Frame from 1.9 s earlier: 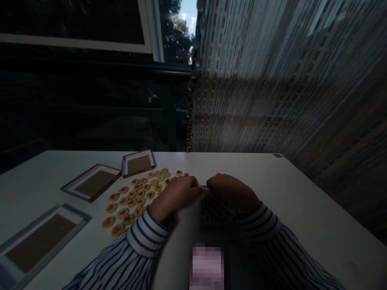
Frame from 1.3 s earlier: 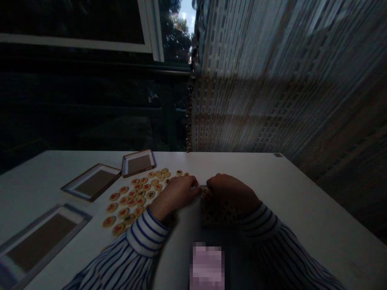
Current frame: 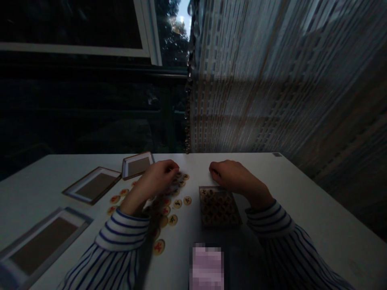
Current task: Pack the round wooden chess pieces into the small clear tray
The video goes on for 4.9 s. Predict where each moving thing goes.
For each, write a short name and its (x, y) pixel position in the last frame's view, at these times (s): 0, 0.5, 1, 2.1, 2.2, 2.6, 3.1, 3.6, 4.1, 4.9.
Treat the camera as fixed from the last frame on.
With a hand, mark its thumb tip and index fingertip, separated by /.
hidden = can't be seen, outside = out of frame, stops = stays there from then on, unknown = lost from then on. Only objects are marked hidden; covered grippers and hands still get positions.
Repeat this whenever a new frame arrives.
round wooden chess piece: hidden hidden hidden (182, 170) (183, 169) (191, 168) (206, 178) (209, 181) (211, 177) (212, 177)
left hand: (178, 169)/(179, 172) (174, 169)/(174, 170) (176, 180)/(174, 180) (183, 172)/(182, 168) (186, 171)/(185, 167) (193, 172)/(192, 167) (207, 180)/(210, 175) (209, 184)/(207, 176) (209, 177)/(206, 172) (208, 175)/(206, 172)
right hand: (213, 171)/(215, 173) (212, 171)/(211, 171) (209, 173)/(209, 171) (209, 174)/(208, 172) (208, 174)/(208, 172) (216, 175)/(213, 175) (222, 178)/(217, 179) (214, 182)/(212, 181) (216, 180)/(209, 175) (213, 183)/(209, 176)

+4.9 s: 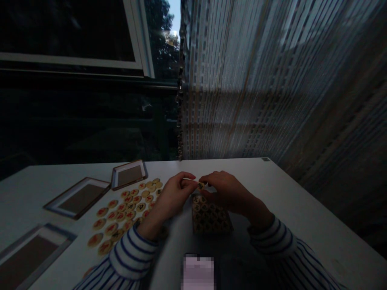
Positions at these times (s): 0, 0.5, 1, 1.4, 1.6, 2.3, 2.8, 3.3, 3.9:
left hand: (198, 183)/(196, 179) (192, 185)/(193, 179) (193, 190)/(193, 183) (191, 194)/(192, 186) (191, 195)/(191, 187) stops
right hand: (203, 191)/(199, 184) (210, 192)/(209, 188) (215, 195)/(216, 196) (214, 197)/(215, 198) stops

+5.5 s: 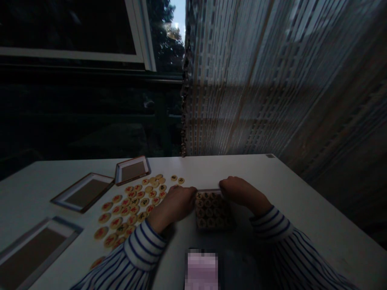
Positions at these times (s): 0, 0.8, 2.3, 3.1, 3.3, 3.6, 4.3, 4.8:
left hand: (195, 198)/(198, 196) (194, 198)/(198, 197) (156, 170)/(157, 171) (111, 193)/(115, 192) (98, 195)/(104, 194) (103, 191)/(109, 191) (127, 191)/(130, 187) (129, 193)/(135, 188)
right hand: (226, 188)/(225, 190) (226, 189)/(225, 191) (213, 177)/(213, 179) (208, 181)/(208, 183) (207, 183)/(205, 183) (210, 179)/(208, 177) (175, 170)/(175, 170) (160, 174)/(161, 172)

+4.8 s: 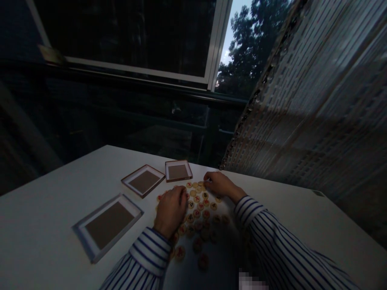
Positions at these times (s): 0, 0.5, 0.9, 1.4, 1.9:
right hand: (206, 182)/(205, 180) (201, 185)/(201, 183) (202, 178)/(201, 179) (205, 174)/(200, 172) (204, 178)/(200, 178)

